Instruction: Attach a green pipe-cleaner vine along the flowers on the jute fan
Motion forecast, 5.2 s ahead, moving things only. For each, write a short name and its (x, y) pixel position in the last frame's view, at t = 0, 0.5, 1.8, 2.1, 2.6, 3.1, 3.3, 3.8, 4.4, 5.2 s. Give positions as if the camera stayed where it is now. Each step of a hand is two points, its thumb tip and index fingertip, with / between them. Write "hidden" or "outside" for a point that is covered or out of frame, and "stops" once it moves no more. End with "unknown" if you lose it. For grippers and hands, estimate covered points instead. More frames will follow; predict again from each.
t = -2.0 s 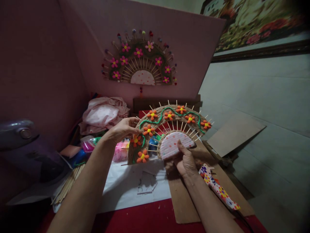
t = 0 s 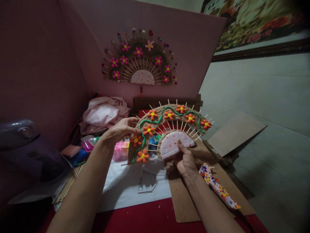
left hand: (142, 133)/(142, 124) (142, 133)/(143, 124) (143, 133)/(144, 126) (143, 133)/(144, 126) (147, 137)/(146, 128) (147, 137)/(147, 127) (147, 138)/(147, 128) (148, 137)/(147, 128) (143, 137)/(145, 128) (147, 137)/(146, 129)

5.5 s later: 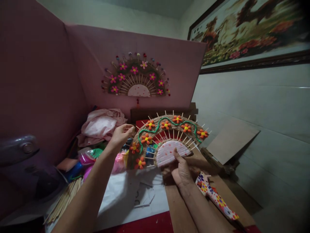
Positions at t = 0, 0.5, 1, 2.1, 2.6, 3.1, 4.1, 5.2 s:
jute fan with orange flowers and green vine: (167, 137) (177, 134) (177, 133) (163, 142) (145, 139) (136, 153) (143, 166) (143, 166)
left hand: (135, 129)/(135, 129) (135, 125)/(135, 132) (172, 170)/(163, 177) (156, 157)/(155, 155) (136, 155)/(136, 151) (132, 169)/(132, 167) (141, 188)/(140, 190) (144, 178)/(151, 165)
right hand: (173, 148)/(175, 147) (177, 146)/(177, 143) (177, 145)/(177, 144) (166, 154)/(164, 148) (174, 153)/(175, 157) (197, 153)/(195, 151) (165, 160)/(162, 158) (153, 166)/(149, 166)

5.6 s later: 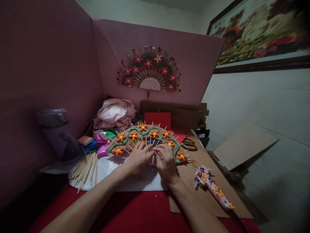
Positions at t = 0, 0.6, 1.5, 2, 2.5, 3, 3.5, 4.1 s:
purple thermos lid: (52, 117) (52, 117) (52, 117) (52, 117) (69, 116) (86, 115) (110, 164) (107, 166)
left hand: (147, 163)/(155, 154) (150, 165)/(157, 154) (140, 146)/(137, 152) (119, 134)/(121, 134) unknown
right hand: (156, 151)/(153, 151) (157, 151)/(153, 151) (165, 148)/(166, 151) (160, 155)/(157, 160) (158, 156)/(156, 161) stops

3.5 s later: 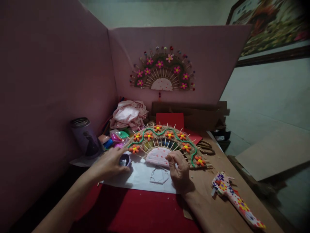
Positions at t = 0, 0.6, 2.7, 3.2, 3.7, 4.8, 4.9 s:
left hand: (126, 162)/(126, 149) (101, 127)/(82, 123) unknown

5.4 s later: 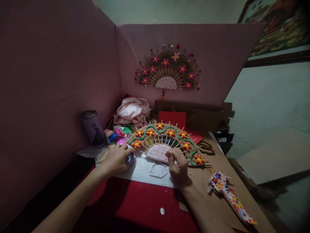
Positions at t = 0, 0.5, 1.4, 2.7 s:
purple thermos lid: (127, 157) (94, 107) (88, 111) (88, 111)
left hand: (129, 162)/(135, 152) (100, 105)/(86, 97) (125, 102)/(121, 97) (157, 101)/(155, 101)
right hand: (168, 153)/(167, 157) (168, 153)/(167, 158) (161, 157)/(159, 162) (158, 156)/(156, 159)

